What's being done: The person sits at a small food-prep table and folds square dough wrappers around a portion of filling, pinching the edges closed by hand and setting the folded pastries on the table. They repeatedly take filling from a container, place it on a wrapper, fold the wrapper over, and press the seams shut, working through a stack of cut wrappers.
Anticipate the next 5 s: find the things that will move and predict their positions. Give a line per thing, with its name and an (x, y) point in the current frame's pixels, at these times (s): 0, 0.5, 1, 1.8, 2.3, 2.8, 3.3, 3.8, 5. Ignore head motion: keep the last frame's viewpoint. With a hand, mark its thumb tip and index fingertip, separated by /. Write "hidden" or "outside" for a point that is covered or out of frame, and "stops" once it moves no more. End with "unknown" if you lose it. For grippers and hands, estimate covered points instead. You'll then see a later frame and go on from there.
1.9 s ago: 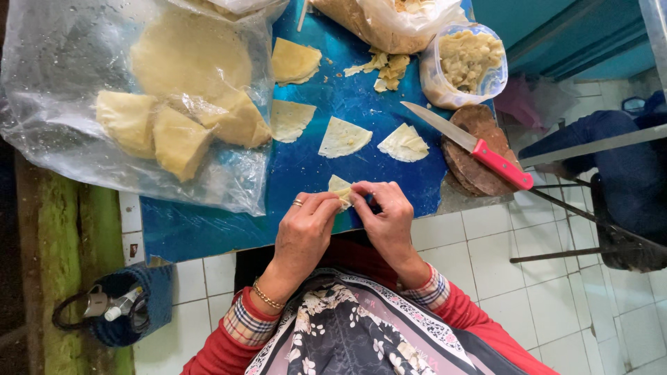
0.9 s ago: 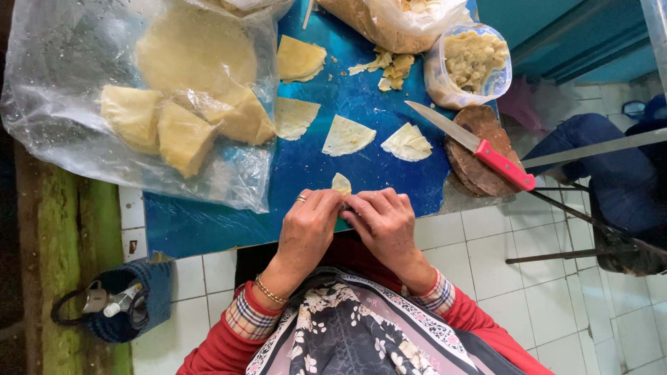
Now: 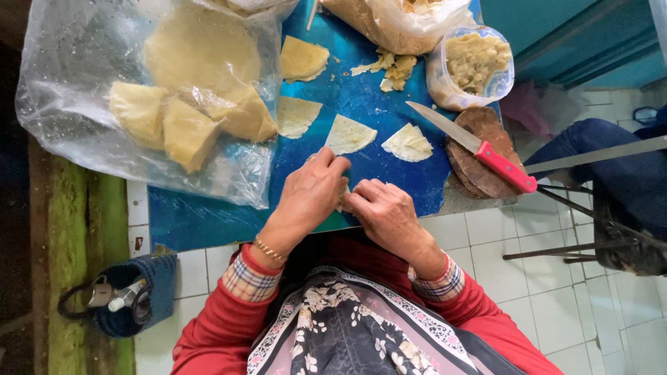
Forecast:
small folded dough wrapper: (343, 195) (345, 199) (345, 198) (343, 192) (345, 189) (345, 189) (345, 186) (341, 181) hidden
left hand: (339, 183)/(338, 172) (342, 197)/(340, 178) (344, 194)/(346, 175) (340, 212)/(338, 209) (337, 199)/(334, 197) (338, 199)/(335, 198) (337, 199)/(333, 199) (338, 197)/(337, 193) (337, 179)/(335, 175)
right hand: (351, 209)/(349, 205) (349, 213)/(349, 210) (349, 215)/(348, 211) (347, 207)/(355, 200) (347, 207)/(349, 201) (348, 205)/(350, 198) (347, 199)/(351, 192) (346, 192)/(347, 187) unknown

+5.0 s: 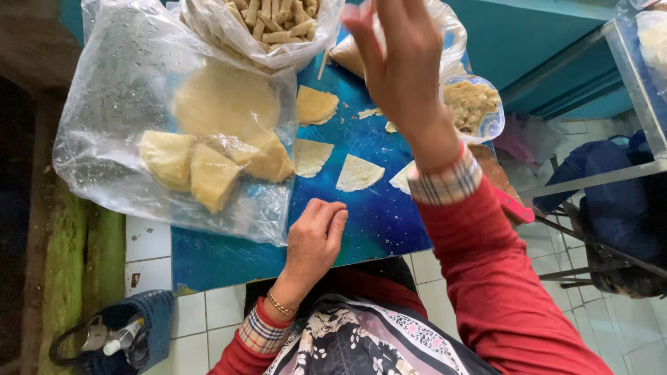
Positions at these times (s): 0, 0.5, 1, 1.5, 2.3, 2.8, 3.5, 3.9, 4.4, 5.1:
pale fan-shaped dough wrapper: (359, 174) (355, 172) (354, 202) stops
small plastic spoon: hidden hidden hidden hidden hidden hidden hidden (417, 41) (402, 102) (364, 196)
left hand: (346, 212)/(343, 208) (362, 216)/(355, 187) (348, 235)/(342, 213) (349, 235)/(343, 217) (351, 237)/(344, 218) (350, 237)/(343, 220) (347, 235)/(341, 221) (349, 236)/(344, 224) (340, 228)/(338, 215) (344, 217)/(349, 200)

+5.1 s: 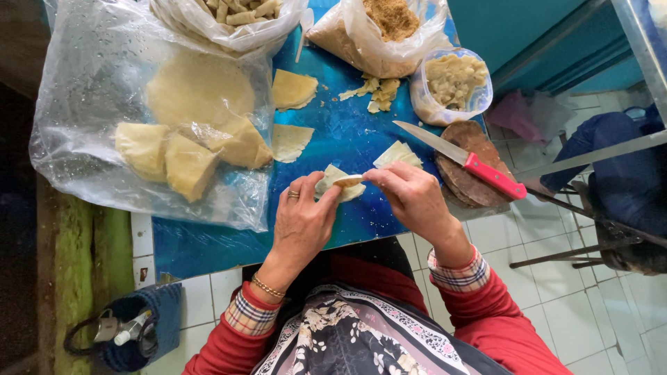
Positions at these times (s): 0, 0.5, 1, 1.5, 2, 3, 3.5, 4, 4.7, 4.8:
small plastic spoon: (351, 180) (350, 181) (423, 21) hidden hidden hidden hidden hidden hidden hidden
left hand: (333, 203)/(338, 185) (325, 203)/(326, 188) (324, 197)/(317, 190) (329, 196)/(319, 193) (323, 192)/(318, 192) (329, 200)/(330, 195) (330, 208)/(328, 208) (328, 204)/(327, 203) (336, 210)/(332, 199) (336, 209)/(336, 202)
right hand: (377, 184)/(369, 177) (378, 182)/(369, 175) (451, 26)/(448, 16) (382, 149)/(382, 149) (360, 192)/(368, 182) (339, 202)/(336, 190) (339, 212)/(344, 206) (342, 210)/(342, 206) (340, 201)/(344, 198) (340, 198)/(344, 196)

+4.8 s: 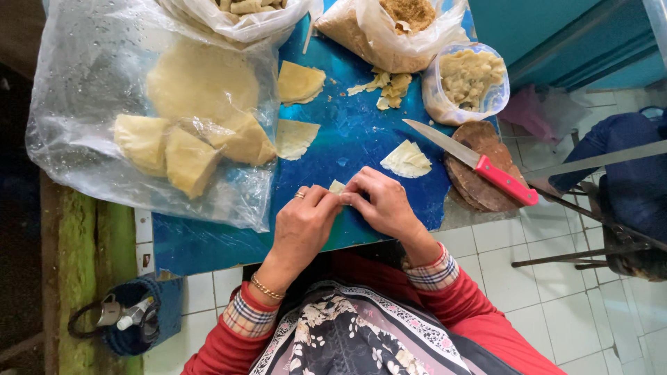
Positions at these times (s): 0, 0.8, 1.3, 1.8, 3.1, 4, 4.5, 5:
ragged layered dough wrapper: (406, 159) (406, 159) (406, 159) (405, 156) (353, 192) (347, 202) (344, 198) (336, 196)
small dough scrap: hidden hidden hidden hidden hidden (362, 226) (371, 184) (373, 179)
left hand: (340, 207)/(340, 200) (325, 189)/(326, 174) (323, 185)/(327, 172) (330, 191)/(333, 180) (339, 188)/(334, 183) (327, 212)/(323, 205) stops
right hand: (344, 196)/(348, 193) (345, 208)/(344, 185) (343, 52)/(341, 39) (399, 171)/(406, 161) (354, 178)/(356, 175) (363, 206)/(364, 202) (366, 183)/(367, 177) (338, 209)/(340, 202)

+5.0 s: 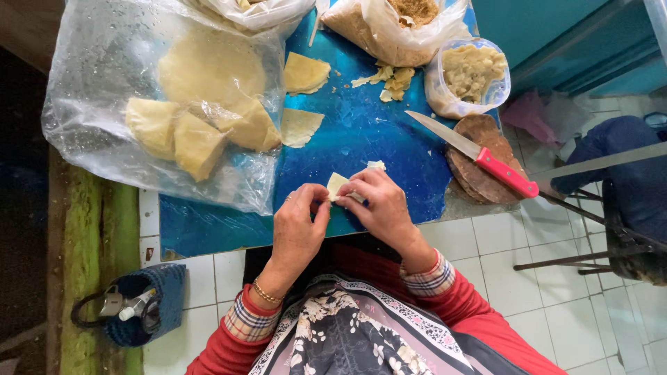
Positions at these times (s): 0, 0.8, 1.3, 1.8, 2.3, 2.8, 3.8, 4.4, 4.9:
ragged layered dough wrapper: (339, 187) (343, 195) (344, 198) (344, 198) (340, 193) (341, 202) stops
torn dough wrapper piece: hidden hidden (396, 156) (393, 172) (339, 202) (345, 213) stops
left hand: (326, 201)/(323, 195) (325, 201)/(324, 186) (329, 210)/(332, 198) (330, 181)/(340, 167) (321, 222)/(327, 208) (314, 222)/(318, 210) (318, 223)/(323, 208) (323, 225)/(329, 208) (325, 225)/(331, 208)
right hand: (340, 201)/(342, 194) (351, 181)/(350, 178) (406, 154)/(403, 154) (396, 168)/(395, 166) (330, 218)/(335, 210) (420, 162)/(427, 150) (383, 184)/(365, 170) (369, 193)/(337, 187) (377, 197)/(339, 191)

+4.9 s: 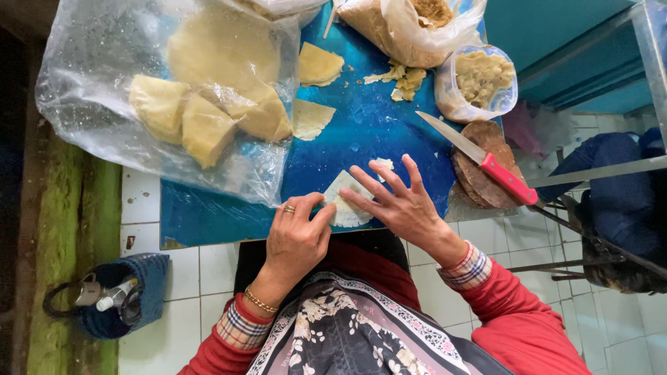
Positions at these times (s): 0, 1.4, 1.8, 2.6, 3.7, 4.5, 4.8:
ragged layered dough wrapper: (346, 200) (346, 200) (346, 200) (346, 200) (331, 202) stops
torn dough wrapper piece: (349, 211) (349, 211) (349, 211) (349, 211) (335, 212) stops
small dough scrap: (384, 166) hidden hidden (384, 166) (338, 203) hidden hidden
left hand: (325, 221)/(332, 205) (322, 218)/(330, 203) (322, 219)/(331, 203) (319, 222)/(328, 206) (308, 220)/(313, 206) (314, 234)/(317, 221) (319, 222)/(314, 220)
right hand: (377, 196)/(341, 188) (373, 180)/(339, 174) (361, 203)/(343, 186) (384, 177)/(387, 170) (351, 209)/(352, 202) (361, 220)/(364, 209) (333, 177)/(334, 168)

